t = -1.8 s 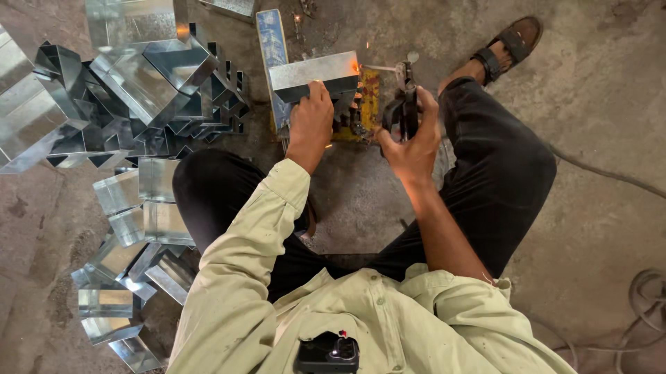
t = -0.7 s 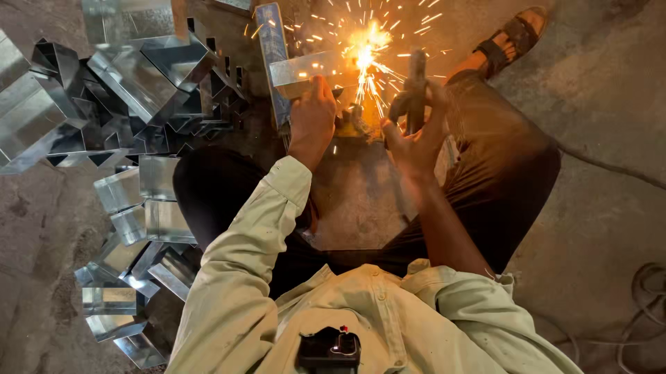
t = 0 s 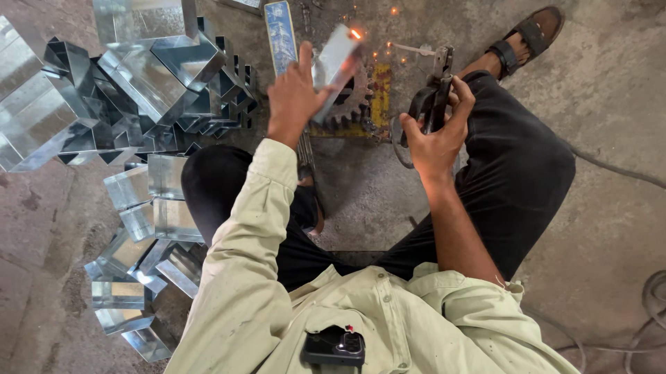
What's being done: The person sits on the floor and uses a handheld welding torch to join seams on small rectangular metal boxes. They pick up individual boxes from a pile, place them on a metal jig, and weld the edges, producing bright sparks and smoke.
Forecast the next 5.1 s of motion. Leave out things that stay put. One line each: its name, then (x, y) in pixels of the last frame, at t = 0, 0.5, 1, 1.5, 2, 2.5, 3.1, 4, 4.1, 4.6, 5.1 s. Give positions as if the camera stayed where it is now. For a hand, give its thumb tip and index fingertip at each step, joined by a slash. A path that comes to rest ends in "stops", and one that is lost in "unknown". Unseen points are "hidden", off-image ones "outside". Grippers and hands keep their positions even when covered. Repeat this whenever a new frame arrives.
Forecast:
rectangular sheet metal box: (333, 69) (321, 73) (317, 70) (323, 65) (326, 67) (330, 72) (331, 74) (335, 64) (333, 73) (338, 100) (321, 73)
black welding electrode holder with rod: (434, 97) (433, 98) (419, 100) (407, 100) (408, 102) (410, 105) (410, 105) (430, 99) (431, 99) (437, 102) (437, 100)
left hand: (333, 88)/(302, 43) (309, 81)/(336, 67) (316, 69)/(322, 38) (330, 75)/(328, 39) (327, 73)/(329, 38) (327, 71)/(324, 37) (328, 74)/(324, 40) (334, 85)/(337, 65) (336, 95)/(336, 90) (334, 90)/(314, 61) (319, 73)/(323, 55)
right hand: (406, 112)/(453, 79) (404, 114)/(452, 80) (392, 119)/(435, 84) (377, 123)/(421, 84) (381, 125)/(416, 85) (383, 126)/(426, 88) (383, 127)/(419, 91) (398, 116)/(449, 85) (399, 116)/(449, 84) (407, 116)/(456, 86) (414, 110)/(462, 83)

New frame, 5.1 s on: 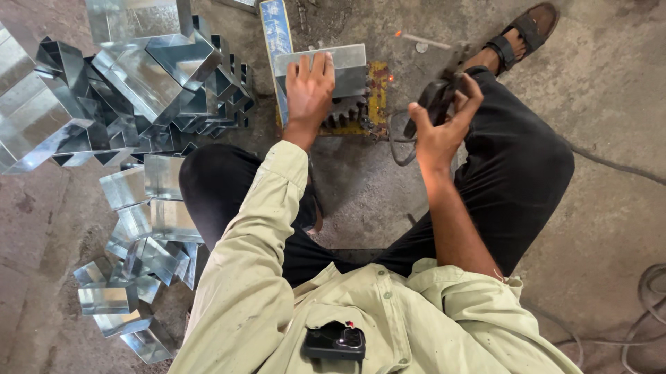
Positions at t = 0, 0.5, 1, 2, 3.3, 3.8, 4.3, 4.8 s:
rectangular sheet metal box: (322, 72) (320, 69) (323, 67) (327, 70) (329, 53) (319, 69) (322, 55) (313, 77)
black welding electrode holder with rod: (439, 96) (414, 101) (414, 97) (418, 97) (445, 90) (444, 91) (441, 91) (414, 98)
left hand: (320, 72)/(323, 54) (325, 75)/(327, 74) (324, 78)/(328, 78) (332, 75)/(333, 71) (306, 57)/(306, 49) (307, 67)/(304, 69) (310, 83)/(312, 84) (317, 73)/(320, 63)
right hand: (416, 106)/(463, 77) (385, 120)/(428, 85) (388, 115)/(424, 80) (391, 114)/(418, 82) (419, 102)/(460, 77) (417, 103)/(460, 76) (414, 102)/(457, 76) (385, 115)/(428, 83)

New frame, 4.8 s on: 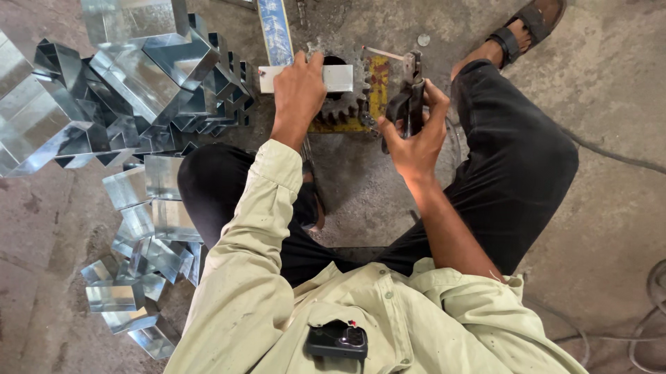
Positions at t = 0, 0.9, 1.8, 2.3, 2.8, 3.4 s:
rectangular sheet metal box: (307, 79) (309, 87) (309, 87) (309, 87) (309, 88) (180, 15)
black welding electrode holder with rod: (410, 99) (391, 106) (405, 102) (400, 108) (403, 108) (409, 111)
left hand: (312, 73)/(315, 63) (300, 45)/(293, 33) (274, 45)/(267, 35) (286, 51)/(278, 39) (316, 105)/(311, 53) (204, 39)/outside
right hand: (382, 117)/(424, 83) (370, 126)/(404, 86) (381, 121)/(418, 86) (379, 126)/(412, 88) (377, 123)/(415, 91) (384, 122)/(424, 93)

